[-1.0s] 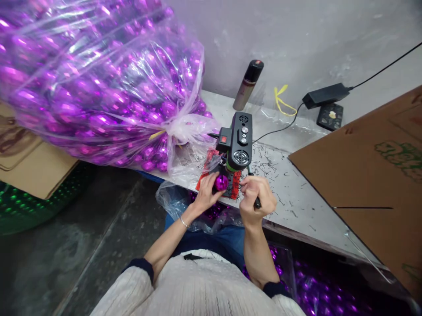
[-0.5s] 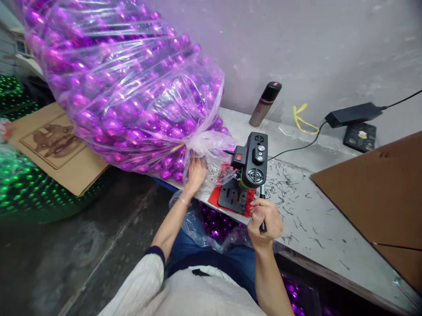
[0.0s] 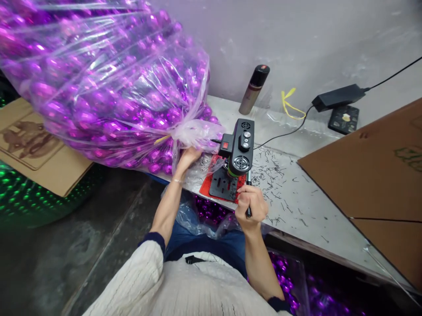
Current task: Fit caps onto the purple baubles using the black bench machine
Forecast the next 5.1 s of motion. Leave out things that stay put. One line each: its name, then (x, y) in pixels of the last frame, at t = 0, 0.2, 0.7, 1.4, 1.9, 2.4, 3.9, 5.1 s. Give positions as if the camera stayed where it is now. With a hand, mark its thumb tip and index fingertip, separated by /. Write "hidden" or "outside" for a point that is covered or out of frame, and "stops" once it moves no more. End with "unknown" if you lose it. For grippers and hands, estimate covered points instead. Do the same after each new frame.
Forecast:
purple bauble: hidden (208, 170) (221, 176) (225, 178) (226, 180) (226, 181) hidden hidden
purple bauble: hidden hidden (197, 150) (197, 150) (197, 150) (197, 150) hidden (211, 172)
left hand: (203, 150)/(200, 143) (207, 169)/(206, 162) (227, 183)/(218, 170) (231, 186)/(226, 170) (232, 188)/(226, 172) (232, 188)/(226, 172) (202, 152)/(197, 146) (214, 178)/(213, 164)
right hand: (244, 193)/(236, 200) (244, 193)/(238, 199) (243, 194)/(237, 200) (242, 195)/(236, 199) (242, 197)/(236, 199) (240, 202)/(234, 201) (244, 194)/(236, 200) (242, 195)/(235, 199)

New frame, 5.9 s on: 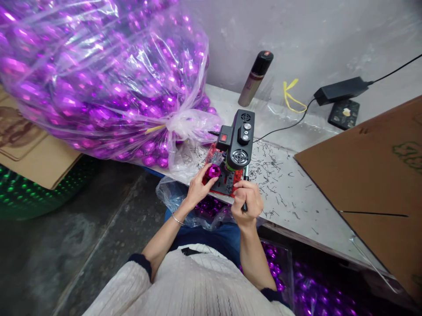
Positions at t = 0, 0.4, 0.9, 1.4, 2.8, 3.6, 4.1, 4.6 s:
black machine lever handle: (245, 202) (245, 202) (244, 203) (244, 202) (253, 199) (246, 201) stops
purple bauble: (214, 171) (217, 174) (221, 171) (223, 173) (221, 177) hidden hidden hidden
purple bauble: hidden hidden hidden hidden hidden hidden (203, 167) (218, 175)
left hand: (216, 177)/(212, 164) (219, 181)/(215, 165) (225, 181)/(220, 165) (228, 183)/(223, 166) (227, 186)/(223, 169) (215, 139)/(206, 132) (199, 160)/(205, 156) (224, 182)/(217, 166)
right hand: (239, 190)/(232, 194) (239, 190)/(232, 194) (239, 191)/(232, 195) (240, 191)/(232, 193) (247, 187)/(237, 193) (241, 189)/(232, 195) stops

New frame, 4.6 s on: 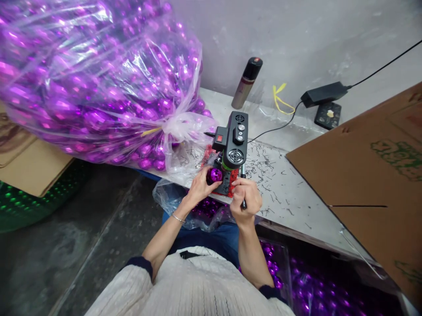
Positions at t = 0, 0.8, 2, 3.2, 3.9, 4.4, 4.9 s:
purple bauble: (215, 176) (219, 174) (220, 175) (208, 226) stops
purple bauble: hidden hidden hidden (193, 151) (216, 181) (217, 175) (219, 175)
left hand: (221, 182)/(214, 167) (225, 182)/(220, 165) (226, 182)/(220, 166) (196, 149)/(191, 145) (222, 188)/(212, 174) (223, 183)/(215, 169) (225, 181)/(218, 165)

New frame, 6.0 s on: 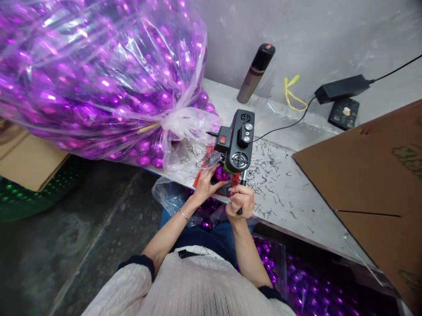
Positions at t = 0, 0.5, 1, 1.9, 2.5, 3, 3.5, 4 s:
black machine lever handle: (240, 205) (244, 208) (254, 197) stops
clear plastic collection bag: (193, 206) (193, 206) (193, 206) (200, 204) (208, 229) (203, 230) (203, 232) (201, 220)
left hand: (226, 182)/(220, 165) (227, 181)/(220, 164) (205, 210)/(202, 197) (198, 226)/(196, 219) (185, 252)/(183, 257) (181, 258)/(181, 260) (176, 271)/(164, 270) (194, 220)/(197, 218)
right hand: (235, 199)/(229, 200) (241, 195)/(232, 199) (234, 205)/(247, 194) unknown

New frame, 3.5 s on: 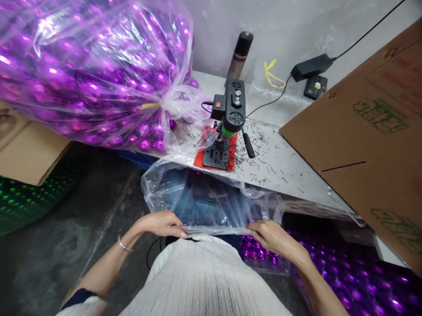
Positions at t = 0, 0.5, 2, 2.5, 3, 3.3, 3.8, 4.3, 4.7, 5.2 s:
black machine lever handle: (249, 145) (249, 145) (249, 145) (249, 145) (249, 145) (249, 145) (249, 145) (249, 145) (239, 161) (238, 164)
purple bauble: hidden hidden hidden (175, 110) (195, 140) (206, 142) (221, 142) stops
left hand: (187, 237)/(175, 241) (198, 195)/(200, 194) (134, 130)/(117, 124) (179, 126)/(186, 120) (183, 141)/(193, 150) (207, 149)/(201, 142) (221, 158)/(213, 144) (223, 160)/(215, 144) stops
right hand: (249, 231)/(248, 237) (223, 196)/(221, 189) (164, 163)/(164, 144) (185, 177)/(180, 164) (201, 189)/(195, 176) (205, 196)/(199, 185) (213, 193)/(208, 183) (236, 165)/(260, 148) (234, 161)/(228, 164) (233, 166)/(227, 167)

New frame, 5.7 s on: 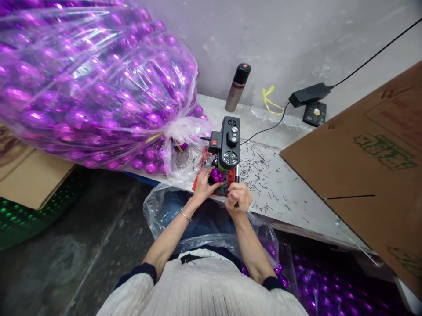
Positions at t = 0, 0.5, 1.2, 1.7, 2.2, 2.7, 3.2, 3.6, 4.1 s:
black machine lever handle: (236, 198) (243, 196) (243, 195) (246, 192) (246, 192) (246, 192) (246, 193) (243, 196) (237, 198)
purple bauble: (218, 176) (212, 225) hidden hidden hidden hidden hidden hidden hidden
purple bauble: hidden hidden (195, 158) (214, 176) (217, 174) stops
left hand: (224, 182)/(216, 167) (206, 184)/(204, 168) (198, 158)/(195, 152) (218, 181)/(210, 169) (221, 182)/(214, 166) stops
right hand: (233, 193)/(227, 195) (237, 184)/(230, 192) (236, 184)/(231, 192) (239, 180)/(234, 189) (239, 182)/(234, 189) (239, 183)/(233, 189) (239, 184)/(234, 190) (236, 187)/(231, 193) (232, 192)/(227, 196)

